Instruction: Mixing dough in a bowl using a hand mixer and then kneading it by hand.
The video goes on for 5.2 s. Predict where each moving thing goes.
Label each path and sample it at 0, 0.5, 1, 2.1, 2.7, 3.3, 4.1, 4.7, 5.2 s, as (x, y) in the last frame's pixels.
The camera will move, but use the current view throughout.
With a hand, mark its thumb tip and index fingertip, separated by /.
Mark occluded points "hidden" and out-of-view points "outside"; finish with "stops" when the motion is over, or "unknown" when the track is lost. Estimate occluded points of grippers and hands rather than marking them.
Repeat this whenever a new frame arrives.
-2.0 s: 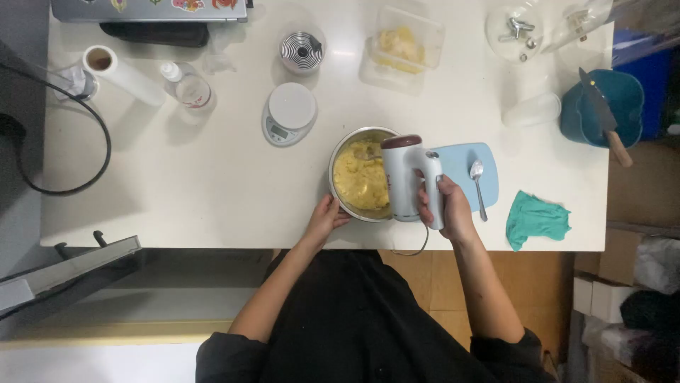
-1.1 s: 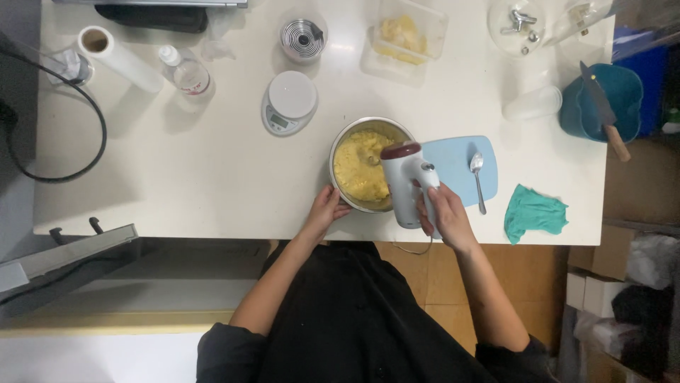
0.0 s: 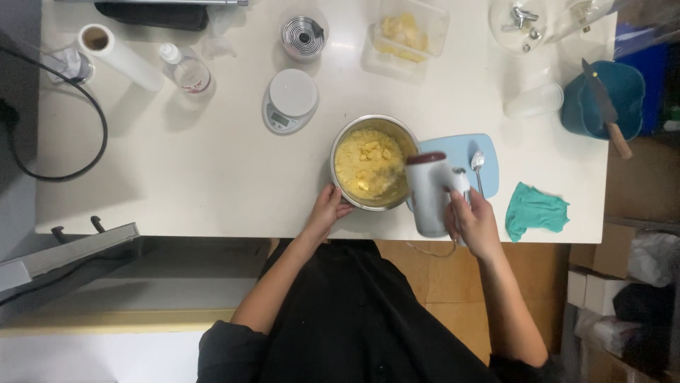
white and maroon hand mixer: (431, 191) (402, 163) (408, 195) (407, 178) (379, 199) (344, 186) (314, 201) (231, 179) (219, 177)
metal spoon: (479, 172) (479, 172) (479, 172) (479, 172) (479, 172) (479, 172) (479, 172) (475, 182) (403, 156)
left hand: (338, 188)/(345, 186) (338, 186)/(347, 186) (327, 179)/(334, 181) (323, 176)/(328, 179) (385, 233)/(373, 204) (321, 222)/(317, 187) (281, 217)/(284, 201) (194, 207)/(212, 201) (208, 213)/(207, 204)
right hand: (455, 193)/(446, 200) (429, 164)/(417, 169) (435, 197)/(423, 202) (440, 195)/(417, 182) (378, 258)/(387, 232) (365, 244)/(360, 229) (430, 211)/(426, 210) (474, 204)/(482, 204) (422, 189)/(420, 179)

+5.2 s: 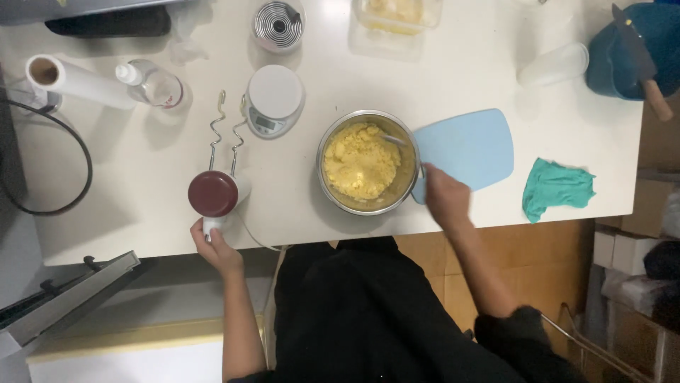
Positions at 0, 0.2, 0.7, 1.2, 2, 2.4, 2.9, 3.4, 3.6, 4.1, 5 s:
metal spoon: (404, 148) (378, 154) (386, 152) (377, 154) (378, 150) (371, 149) (372, 151) (366, 152) (366, 158) (361, 158) (351, 157)
left hand: (213, 229)/(210, 219) (219, 235)/(199, 222) (321, 183)/(315, 171) (323, 178)/(319, 170) stops
right hand: (431, 175)/(427, 165) (404, 178)/(402, 167) (408, 176)/(400, 155) (394, 168)/(388, 155) (395, 161)/(387, 147) (387, 162)/(379, 149) (388, 157)/(380, 144) (389, 169)/(376, 154) (386, 168)/(376, 157) (379, 166)/(371, 159) (371, 163)/(365, 157)

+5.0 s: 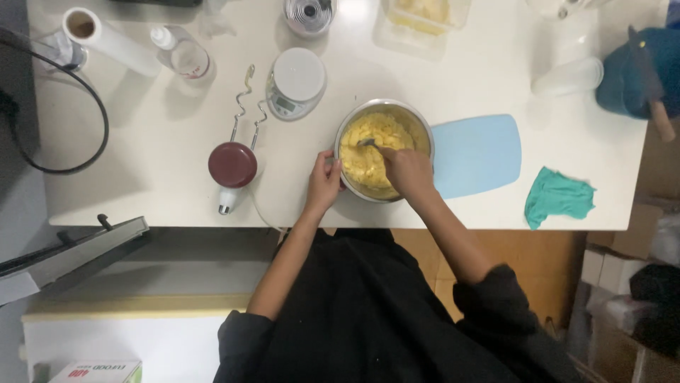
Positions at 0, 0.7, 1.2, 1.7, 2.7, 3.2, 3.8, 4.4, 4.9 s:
metal spoon: (373, 145) (389, 144) (388, 145) (372, 142) (390, 143) (394, 141) (382, 141) (373, 150) (389, 141)
right hand: (388, 155)/(383, 149) (401, 155)/(398, 152) (401, 153)/(395, 147) (384, 155)/(379, 151) (402, 156)/(396, 151) (405, 153)/(401, 149) (398, 154)/(392, 148) (391, 160)/(384, 155) (406, 154)/(401, 150)

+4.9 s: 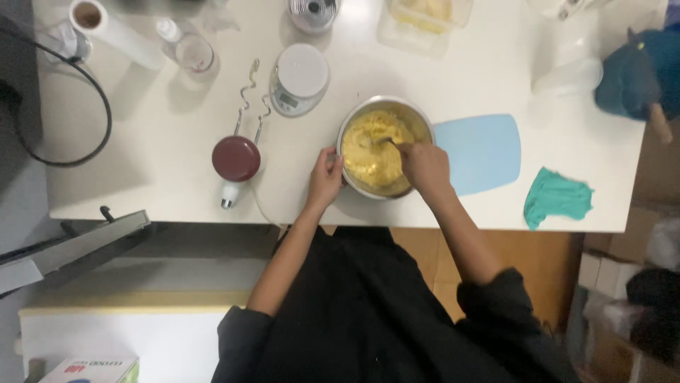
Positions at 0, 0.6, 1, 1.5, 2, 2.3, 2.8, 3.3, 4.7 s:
metal spoon: (391, 141) (417, 159) (400, 174) (410, 168) (397, 177) (406, 170) (409, 175) (392, 175) (400, 133)
right hand: (408, 154)/(403, 151) (425, 162)/(423, 161) (413, 179)/(412, 176) (429, 174)/(424, 170) (412, 184)/(408, 183) (421, 179)/(415, 176) (422, 183)/(417, 182) (404, 182)/(405, 183) (414, 151)/(411, 148)

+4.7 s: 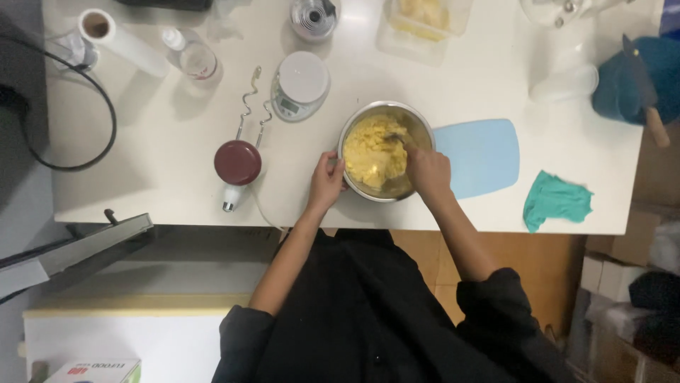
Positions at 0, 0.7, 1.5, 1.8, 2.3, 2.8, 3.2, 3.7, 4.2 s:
metal spoon: (398, 138) (402, 154) (402, 133) (371, 169) (413, 149) (397, 167) (371, 163) (363, 168) (393, 164)
left hand: (341, 164)/(339, 159) (342, 165)/(340, 162) (344, 165)/(340, 151) (342, 165)/(336, 151) (343, 169)/(341, 166) (341, 174)/(340, 173) (338, 171)/(337, 170) stops
right hand: (412, 156)/(409, 152) (412, 166)/(411, 166) (413, 145)/(415, 144) (393, 176)/(385, 169) (424, 160)/(428, 160) (406, 179)/(404, 179) (397, 178)/(386, 163) (392, 187)/(382, 173) (422, 183)/(417, 175)

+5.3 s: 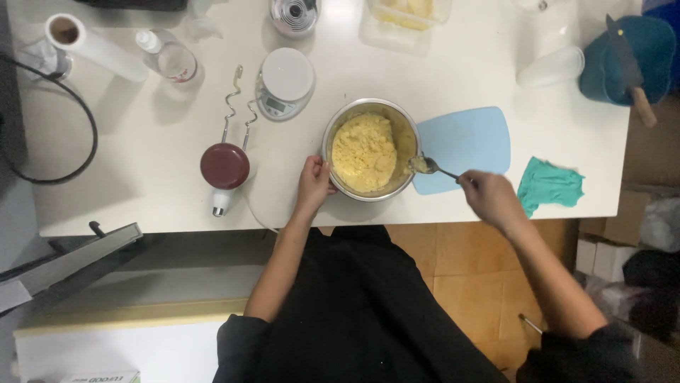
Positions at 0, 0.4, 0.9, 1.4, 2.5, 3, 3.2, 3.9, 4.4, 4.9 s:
metal spoon: (437, 168) (419, 184) (430, 178) (444, 162) (414, 161) (506, 149) (511, 149) (499, 133) (499, 133) hidden
steel mixing bowl with yellow dough: (371, 149) (373, 151) (372, 147) (368, 143) (368, 143) (348, 131) (341, 132) (319, 100) stops
left hand: (328, 164)/(327, 163) (327, 162)/(326, 161) (327, 160)/(326, 159) (325, 163)/(325, 161) (321, 173)/(321, 170) (313, 184)/(313, 179) (310, 189)/(316, 189) (332, 217)/(334, 216) (275, 264)/(276, 265) (279, 294)/(281, 295)
right hand: (464, 183)/(461, 183) (454, 213)/(438, 193) (455, 201)/(450, 190) (479, 174)/(470, 175) (420, 185)/(413, 195) (491, 179)/(478, 187) (493, 179)/(481, 183) (452, 198)/(448, 200) (385, 120)/(390, 124) outside/(200, 7)

